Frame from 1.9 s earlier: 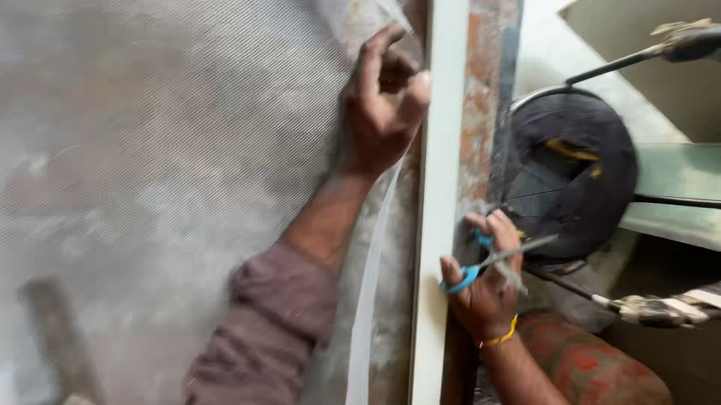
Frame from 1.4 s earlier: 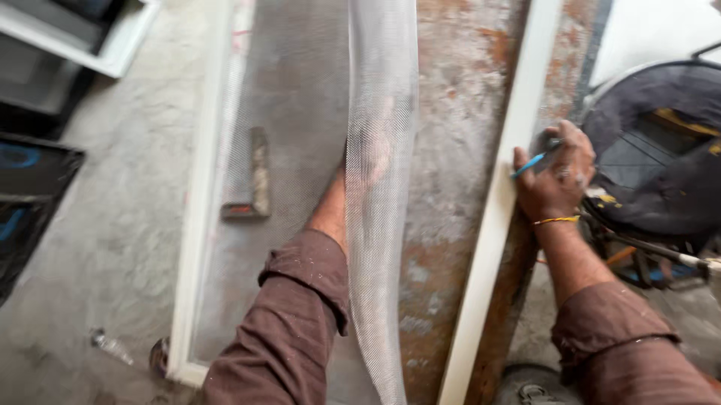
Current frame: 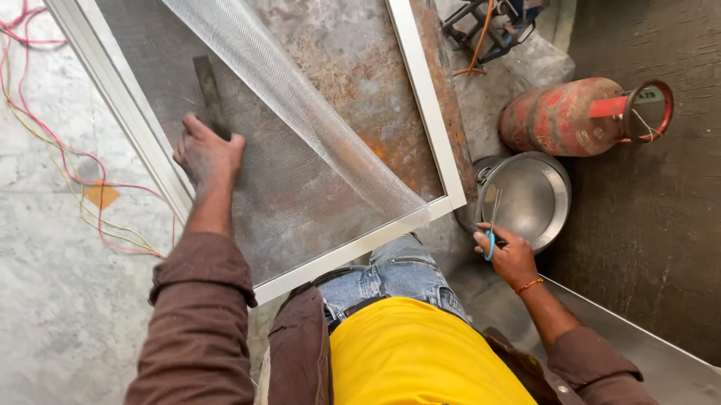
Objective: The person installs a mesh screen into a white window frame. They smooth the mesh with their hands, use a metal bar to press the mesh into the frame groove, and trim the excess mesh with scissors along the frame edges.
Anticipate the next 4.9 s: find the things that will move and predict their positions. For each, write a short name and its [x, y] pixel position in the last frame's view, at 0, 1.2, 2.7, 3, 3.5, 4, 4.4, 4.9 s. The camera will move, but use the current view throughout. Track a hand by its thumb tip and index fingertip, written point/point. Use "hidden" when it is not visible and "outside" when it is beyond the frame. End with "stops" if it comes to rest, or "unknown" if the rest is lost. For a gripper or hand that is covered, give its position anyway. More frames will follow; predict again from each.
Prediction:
blue-handled scissors: [491, 231] [391, 252] [262, 183] stops
L-shaped metal try square: [212, 104] [362, 251] [578, 125] [579, 61] [508, 100] [416, 58] outside outside
gray mesh screen sheet: [254, 124] [254, 124] [269, 138] [306, 136] [319, 119] [298, 117] [292, 86] [302, 97]
left hand: [235, 135]/[191, 115] [386, 266]/[392, 265] [379, 172]/[362, 161] [433, 130]/[406, 115] [449, 116]/[420, 118] [447, 117]/[425, 121] [446, 120]/[425, 114] [435, 113]/[421, 123]
right hand: [477, 234]/[479, 225] [446, 313]/[434, 284] [595, 144]/[575, 143] [606, 63]/[585, 70] [533, 100]/[517, 101] [418, 75]/[395, 68] [463, 12]/[439, 0] [449, 22]/[411, 43]

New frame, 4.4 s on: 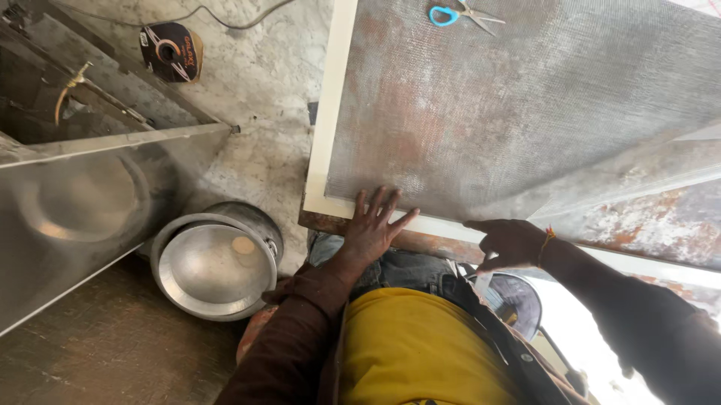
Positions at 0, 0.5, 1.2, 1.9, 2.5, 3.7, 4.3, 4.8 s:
L-shaped metal try square: [484, 276] [483, 273] [442, 152] [385, 181] [365, 195] [362, 199] [409, 79] [409, 79]
gray mesh screen sheet: [530, 101] [505, 109] [465, 99] [461, 106] [462, 111] [500, 98] [639, 96] [570, 130]
left hand: [393, 223]/[414, 207] [397, 219]/[398, 203] [398, 229]/[406, 202] [396, 227]/[404, 203] [389, 234]/[385, 215] [392, 237]/[389, 208] [395, 231]/[410, 202] unknown
right hand: [479, 273]/[494, 259] [477, 259]/[468, 226] [448, 149]/[456, 160] [388, 179]/[389, 182] [369, 195]/[372, 195] [368, 210]/[370, 205] [410, 182]/[424, 153] [402, 226]/[402, 205]

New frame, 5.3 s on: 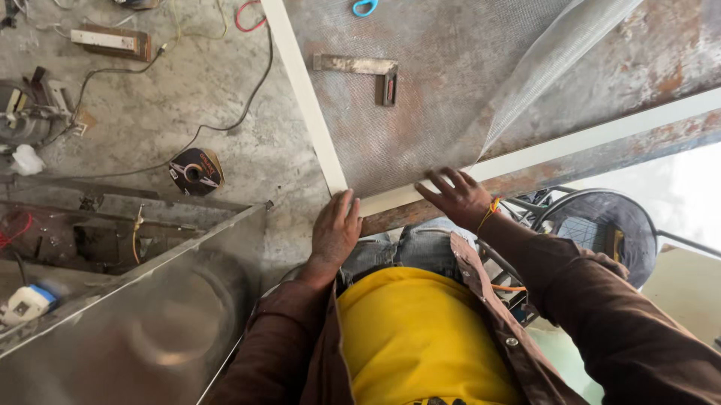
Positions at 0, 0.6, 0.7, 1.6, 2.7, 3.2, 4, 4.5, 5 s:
gray mesh screen sheet: [473, 68] [471, 61] [472, 62] [466, 54] [480, 48] [488, 47] [538, 30] [554, 22] [563, 26]
left hand: [362, 219]/[357, 195] [378, 213]/[382, 194] [384, 212]/[391, 189] [436, 199]/[443, 172] [485, 186]/[499, 157] [494, 183]/[506, 160] [592, 151]/[610, 121] [585, 166]/[593, 140] [591, 157]/[616, 133]
right hand: [442, 200]/[421, 184] [437, 207]/[419, 189] [437, 207]/[419, 190] [441, 211]/[434, 195] [506, 197]/[499, 183] [543, 197]/[527, 166] [530, 197]/[524, 176] [623, 132]/[624, 107] [622, 145]/[660, 105]

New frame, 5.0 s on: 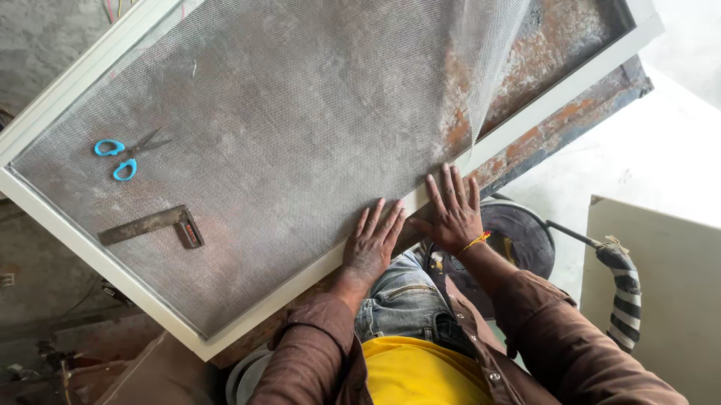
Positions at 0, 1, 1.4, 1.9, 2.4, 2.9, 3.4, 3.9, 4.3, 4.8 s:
gray mesh screen sheet: [310, 129] [357, 92] [358, 84] [365, 74] [394, 57] [397, 48] [410, 46] [411, 46] [407, 48] [395, 46]
left hand: [393, 237]/[404, 210] [485, 162]/[503, 121] [502, 157]/[517, 121] [507, 158]/[515, 128] [509, 151]/[524, 120] [598, 90]/[613, 36] [591, 96]/[618, 59] [599, 112]/[615, 67] [602, 110]/[619, 67] [589, 112]/[615, 76]
right hand: [411, 222]/[430, 175] [432, 220]/[431, 194] [429, 219]/[432, 192] [527, 128]/[596, 105] [548, 101]/[586, 87] [554, 106]/[587, 90] [561, 113]/[606, 92] [642, 50]/[681, 52] [645, 44]/[657, 46] [659, 42]/[650, 52]

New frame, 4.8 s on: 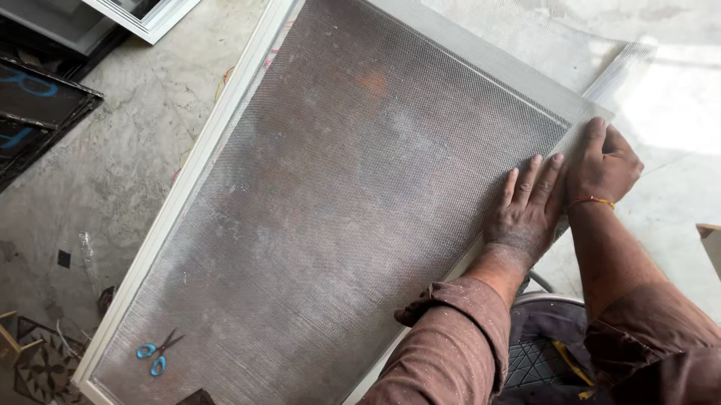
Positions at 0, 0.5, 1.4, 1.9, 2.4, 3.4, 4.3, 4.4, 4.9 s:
gray mesh screen sheet: [327, 208] [319, 199] [357, 209] [299, 253] [280, 243] [267, 259] stops
left hand: [551, 212]/[561, 169] [535, 255]/[541, 213] outside outside outside outside [166, 359]/[165, 332] [159, 371]/[156, 340] [161, 371]/[157, 351]

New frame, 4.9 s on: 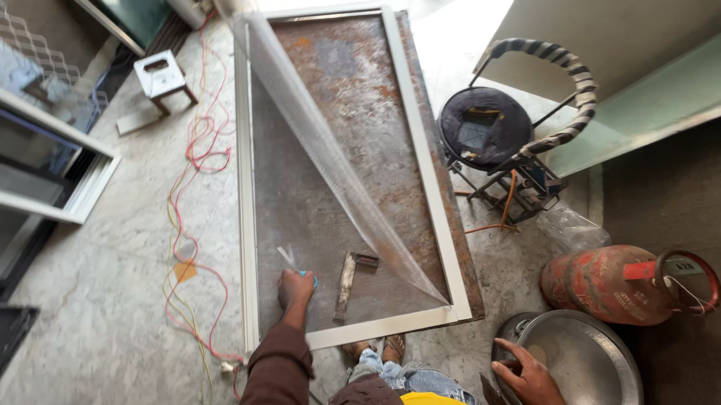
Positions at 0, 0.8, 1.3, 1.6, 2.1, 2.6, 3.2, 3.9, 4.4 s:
blue-handled scissors: [295, 268] [309, 393] outside [70, 357] [39, 190] [86, 57] outside outside outside
gray mesh screen sheet: [310, 169] [310, 169] [310, 169] [310, 169] [310, 169] [310, 169] [310, 169] [310, 169] [300, 154]
left hand: [311, 273]/[296, 275] outside/[325, 370] outside/[143, 404] [31, 391]/[79, 341] [36, 181]/[69, 176] [66, 32]/[107, 20] outside outside outside
right hand: [494, 360]/[496, 341] outside/[312, 394] outside [86, 381]/[84, 373] [75, 176]/[58, 197] [82, 44]/[86, 59] outside outside outside

